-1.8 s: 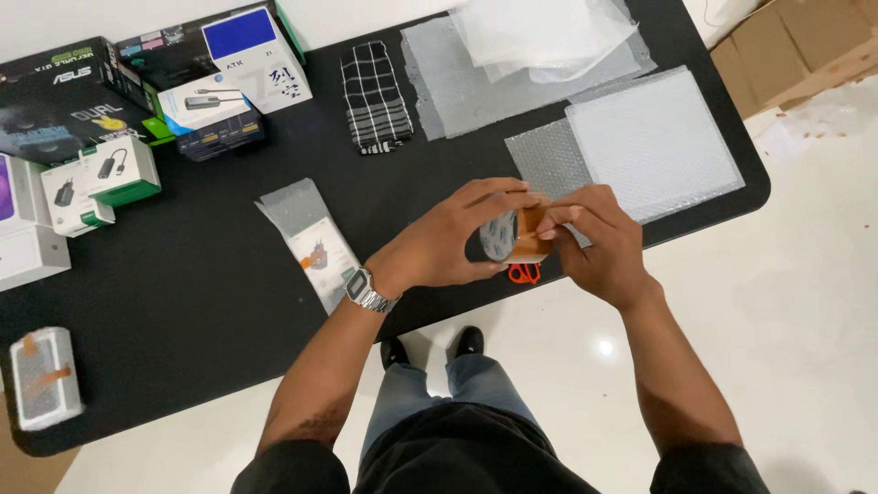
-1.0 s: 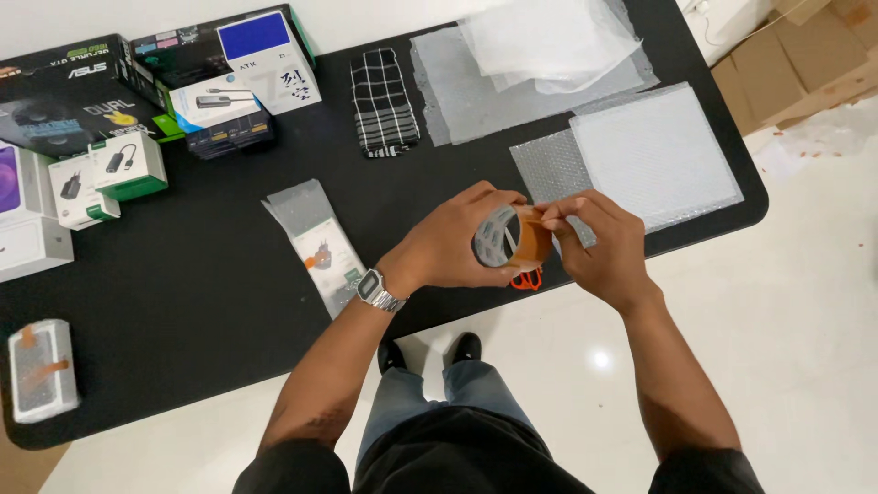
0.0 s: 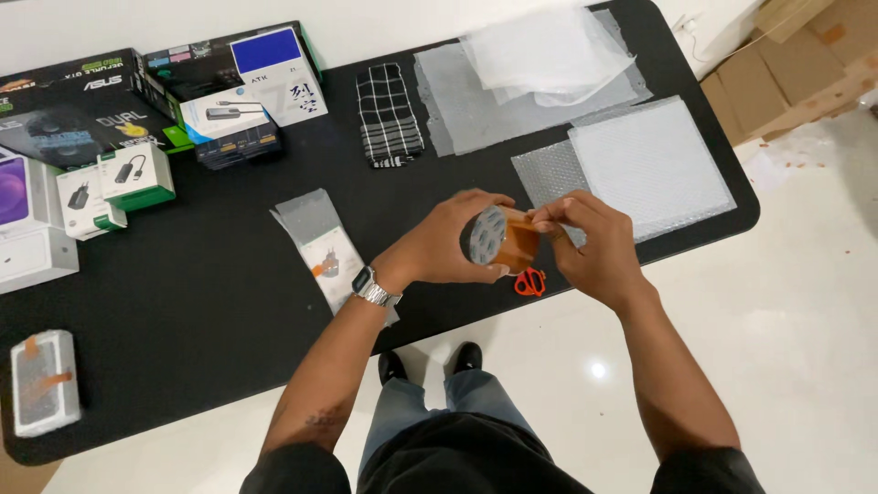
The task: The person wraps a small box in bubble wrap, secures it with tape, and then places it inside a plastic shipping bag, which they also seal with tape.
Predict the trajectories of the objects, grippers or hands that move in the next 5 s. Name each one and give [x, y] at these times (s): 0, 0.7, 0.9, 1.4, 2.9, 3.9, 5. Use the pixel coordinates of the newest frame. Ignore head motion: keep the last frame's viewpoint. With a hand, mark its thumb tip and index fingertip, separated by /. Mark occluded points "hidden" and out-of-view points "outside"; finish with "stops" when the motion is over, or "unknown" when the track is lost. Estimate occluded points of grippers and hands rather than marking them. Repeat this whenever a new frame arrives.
orange packing tape roll: [502, 239] [517, 258] [517, 255] [506, 227] [549, 249] [509, 252] [504, 245]
red-handled scissors: [530, 280] [530, 280] [530, 280] [521, 273] [615, 260] [527, 275] [544, 268]
short strip of orange tape: hidden hidden hidden hidden [563, 215] hidden [465, 188]
left hand: [510, 276]/[512, 206] [527, 279]/[543, 231] [523, 274]/[544, 227] [504, 262]/[509, 192] [537, 279]/[563, 209] [516, 273]/[526, 231] [469, 225]/[459, 191]
right hand: [539, 217]/[537, 223] [543, 215]/[541, 208] [546, 217]/[549, 194] [513, 289]/[526, 272] [594, 307]/[586, 259] [525, 297]/[536, 286] [486, 212]/[501, 209]

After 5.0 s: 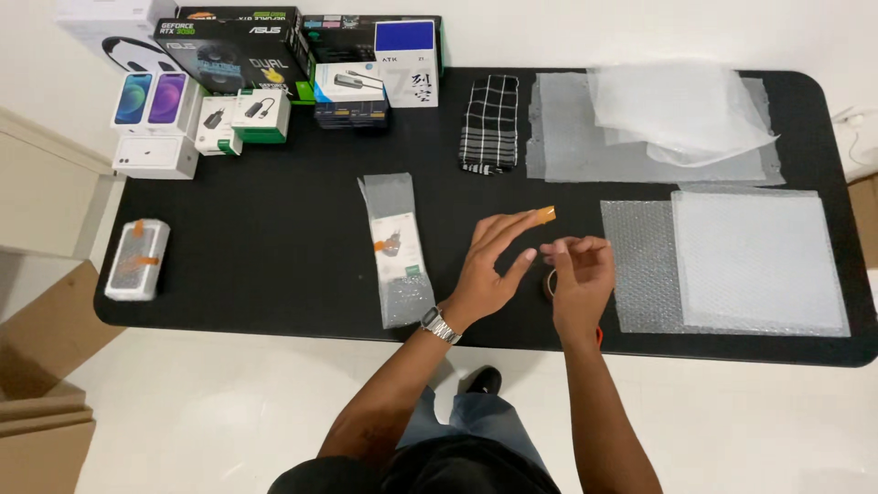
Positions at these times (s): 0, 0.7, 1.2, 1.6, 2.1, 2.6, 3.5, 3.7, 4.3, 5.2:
red-handled scissors: [598, 333] [598, 333] [598, 333] [598, 333] [598, 333] [602, 303] hidden hidden [588, 317] [588, 317]
short strip of orange tape: [543, 215] [559, 216] [568, 218] [554, 214] [565, 220] [563, 224] [554, 220] [547, 219] [457, 237] [445, 231]
left hand: [535, 252]/[537, 217] [538, 240]/[552, 208] [538, 242]/[557, 215] [532, 241]/[548, 214] [544, 248]/[558, 218] [541, 249]/[556, 223] [537, 258]/[548, 221] [528, 255]/[538, 219] [391, 249]/[387, 243] [385, 225]/[386, 213]
right hand: [557, 246]/[573, 248] [564, 228]/[573, 214] [570, 228]/[578, 224] [545, 295]/[544, 294] [551, 338]/[555, 314] [566, 316]/[583, 321] [553, 265]/[560, 223] [551, 257]/[550, 222] [438, 264]/[443, 242] [419, 258]/[450, 236]

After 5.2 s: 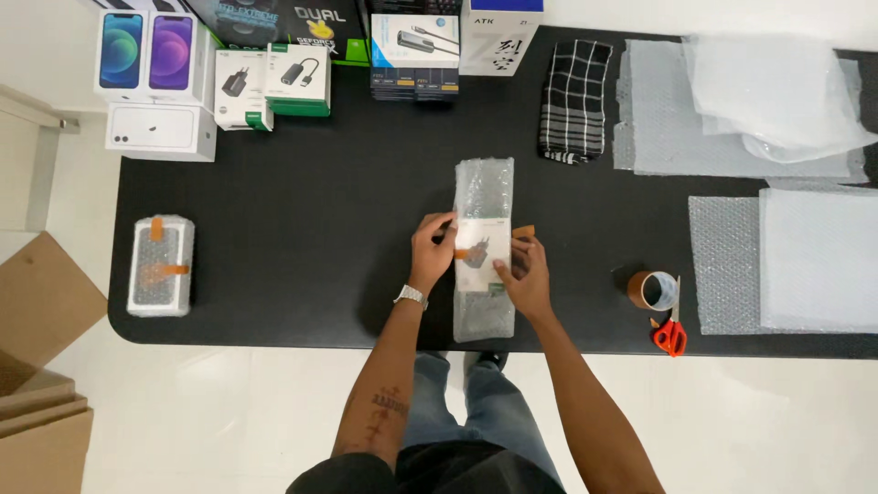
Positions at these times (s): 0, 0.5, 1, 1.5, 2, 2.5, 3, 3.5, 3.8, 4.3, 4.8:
bubble-wrapped charger box: [483, 254] [496, 259] [503, 258] [499, 259] [501, 262] [506, 267] [503, 276] [502, 275] [501, 275] [503, 276] [502, 285]
short strip of orange tape: [523, 232] [536, 231] [547, 214] [537, 211] [534, 218] [535, 223] [528, 236] [526, 241] stops
left hand: [455, 224]/[457, 211] [479, 218]/[468, 213] [488, 225]/[482, 220] [489, 225]/[485, 225] [499, 234]/[490, 224] [505, 248]/[501, 242] [504, 260]/[499, 259] [503, 256]/[501, 262] [501, 253]/[484, 245] [498, 293]/[511, 254] [494, 298]/[501, 259]
right hand: [496, 263]/[526, 236] [503, 270]/[528, 235] [519, 248]/[537, 221] [527, 230]/[527, 229] [523, 234]/[527, 237] [523, 242]/[534, 221] [510, 265]/[519, 260] [514, 253]/[517, 259] [513, 250]/[518, 260] [514, 251]/[522, 256] [513, 259]/[515, 256]

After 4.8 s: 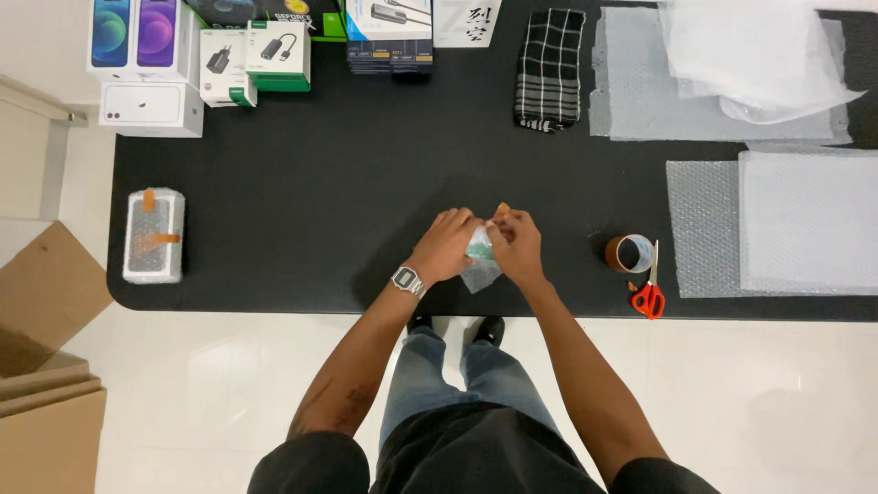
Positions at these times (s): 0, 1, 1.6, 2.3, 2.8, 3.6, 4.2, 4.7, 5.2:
bubble-wrapped charger box: [479, 247] [462, 258] [481, 276] [490, 260] [504, 264] [491, 238] [487, 225] [491, 222] [502, 223]
short strip of orange tape: [502, 210] [497, 231] [459, 208] [493, 182] [510, 185] [509, 261] [498, 242] [492, 241] [499, 235]
left hand: [474, 262]/[479, 224] [455, 267]/[466, 262] [454, 280]/[467, 276] [464, 256]/[455, 180] [489, 267]/[513, 235] [486, 258]/[513, 219] [488, 256]/[521, 217] [488, 251]/[517, 211] [490, 249]/[519, 209]
right hand: [490, 223]/[493, 220] [487, 252]/[485, 243] [486, 288]/[468, 239] [484, 244]/[494, 207] [498, 243]/[509, 212] [511, 257]/[513, 214] [504, 245]/[517, 207] [505, 236]/[530, 208] [505, 228]/[552, 216]

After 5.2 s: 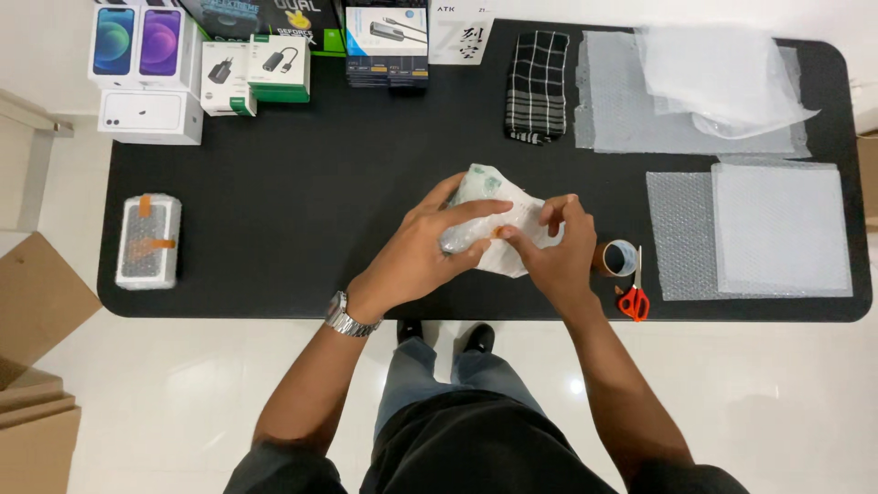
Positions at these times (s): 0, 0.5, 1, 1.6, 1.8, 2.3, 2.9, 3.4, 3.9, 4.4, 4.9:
bubble-wrapped charger box: [497, 222] [494, 204] [466, 247] [485, 234] [476, 238] [458, 232] [463, 239] [465, 246] [452, 249] [445, 251] [446, 232]
short strip of orange tape: [492, 236] [471, 213] [464, 271] hidden hidden hidden hidden hidden hidden hidden hidden
left hand: [487, 244]/[514, 206] [460, 227]/[411, 170] [450, 261]/[442, 243] [428, 213]/[462, 210] [463, 225]/[465, 212] [475, 212]/[450, 197] [479, 215]/[455, 212] [444, 209]/[421, 196] [442, 201]/[437, 187] [418, 207]/[397, 206] [435, 231]/[424, 225]
right hand: [498, 229]/[543, 217] [507, 229]/[499, 215] [481, 248]/[491, 237] [493, 223]/[486, 242] [484, 227]/[474, 238] [480, 229]/[495, 209] [497, 205]/[499, 203] [490, 208]/[509, 199] [468, 218]/[484, 202] [467, 220]/[481, 202] [457, 234]/[472, 221]

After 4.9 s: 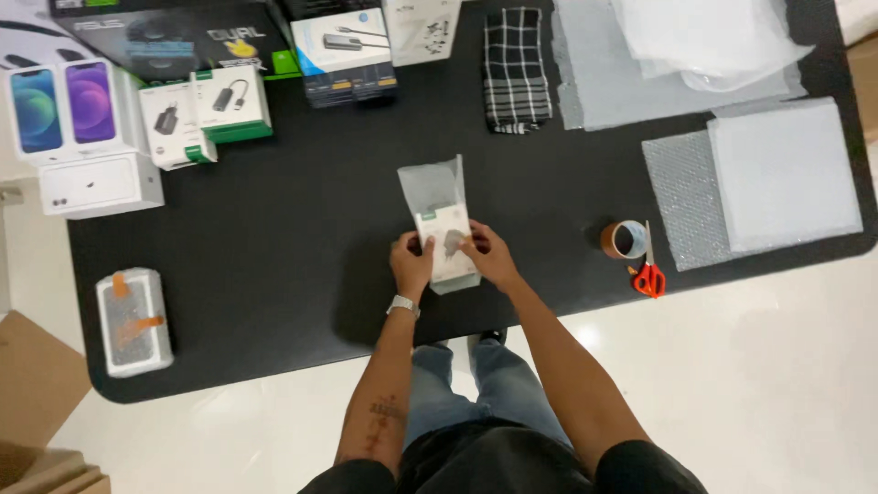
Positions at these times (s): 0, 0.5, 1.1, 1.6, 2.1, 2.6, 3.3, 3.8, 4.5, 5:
orange packing tape roll: [624, 240] [624, 240] [623, 237] [696, 233] [740, 230] [728, 240] [700, 242] [699, 251] [683, 252] [680, 252]
left hand: [432, 240]/[419, 234] [596, 253]/[596, 226] [633, 262]/[611, 215] [714, 279]/[694, 224] [747, 271]/[741, 190] [753, 293]/[738, 186] [715, 278]/[727, 199] [720, 284]/[721, 211] [723, 272]/[700, 209] [718, 268]/[688, 210]
right hand: [457, 241]/[469, 223] [572, 294]/[570, 288] [613, 268]/[613, 259] [695, 229]/[704, 203] [761, 225]/[757, 203] [705, 282]/[758, 249] [722, 238]/[728, 229] [715, 232]/[720, 236] [721, 228]/[723, 235] [714, 227]/[716, 227]

